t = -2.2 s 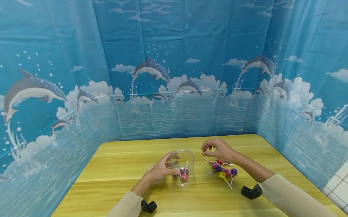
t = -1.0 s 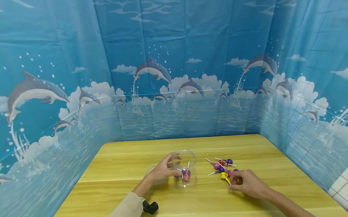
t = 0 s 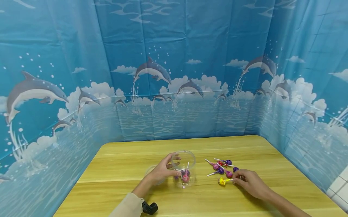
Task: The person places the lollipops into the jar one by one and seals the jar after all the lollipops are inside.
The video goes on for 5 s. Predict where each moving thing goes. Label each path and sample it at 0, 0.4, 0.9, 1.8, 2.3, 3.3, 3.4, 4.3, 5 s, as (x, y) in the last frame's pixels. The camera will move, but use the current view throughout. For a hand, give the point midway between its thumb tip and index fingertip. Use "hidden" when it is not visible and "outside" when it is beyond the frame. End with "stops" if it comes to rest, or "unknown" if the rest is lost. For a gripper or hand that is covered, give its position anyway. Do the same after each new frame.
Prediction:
yellow lollipop: (223, 181) (223, 173) (216, 163) (195, 152) (182, 155) (183, 165) stops
right hand: (237, 180) (237, 172) (231, 162) (210, 150) (196, 151) (186, 156) (186, 156) (194, 153) (207, 154)

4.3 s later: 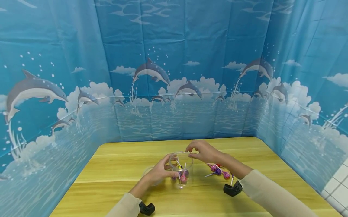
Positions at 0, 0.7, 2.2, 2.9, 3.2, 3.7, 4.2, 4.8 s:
purple lollipop: (233, 177) (233, 177) (233, 171) (232, 168) (229, 169) (227, 161) (212, 152) (187, 152)
right hand: (192, 154) (205, 155) (237, 182) (245, 177) (245, 171) (239, 162) (227, 155) (202, 152)

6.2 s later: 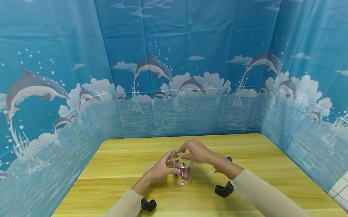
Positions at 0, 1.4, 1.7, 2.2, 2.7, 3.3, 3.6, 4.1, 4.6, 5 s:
red lollipop: (222, 162) (222, 162) (222, 162) (222, 162) (222, 162) (222, 162) (222, 162) (225, 163) (223, 157) (218, 154)
right hand: (185, 155) (209, 152) (217, 153) (231, 157) (238, 162) (238, 164) (238, 164) (241, 160) (239, 153) (234, 149)

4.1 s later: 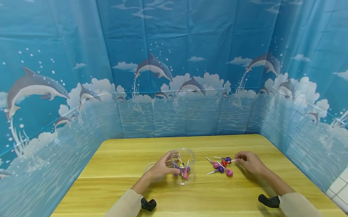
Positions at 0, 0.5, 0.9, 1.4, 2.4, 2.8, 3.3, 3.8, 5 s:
red lollipop: (225, 163) (223, 158) (217, 154) (207, 150) (182, 157) (181, 165) (180, 178) stops
right hand: (240, 160) (238, 153) (233, 149) (223, 145) (195, 149) (189, 157) (188, 156) (195, 154) (221, 155)

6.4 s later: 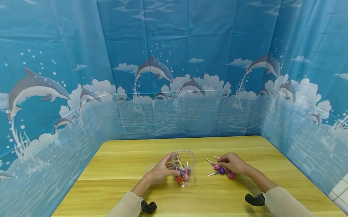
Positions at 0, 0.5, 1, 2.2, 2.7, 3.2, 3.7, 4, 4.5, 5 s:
pink lollipop: (231, 174) (231, 173) (226, 165) (205, 149) (194, 147) (184, 154) (185, 161) (188, 172) (190, 174) (190, 174)
right hand: (223, 164) (232, 160) (231, 156) (219, 143) (210, 141) (199, 145) (194, 150) (193, 154) (194, 156) (203, 152)

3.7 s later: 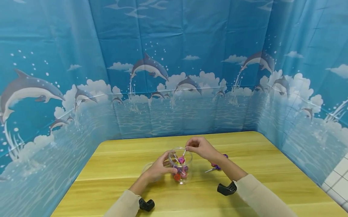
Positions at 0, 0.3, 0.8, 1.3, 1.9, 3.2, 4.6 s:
pink lollipop: (182, 159) (186, 169) (188, 172) stops
purple lollipop: (217, 168) (217, 168) (217, 168) (217, 168) (217, 168) hidden (205, 154)
right hand: (191, 148) (190, 152) (191, 154) (199, 150) (210, 156) (210, 171) (220, 147)

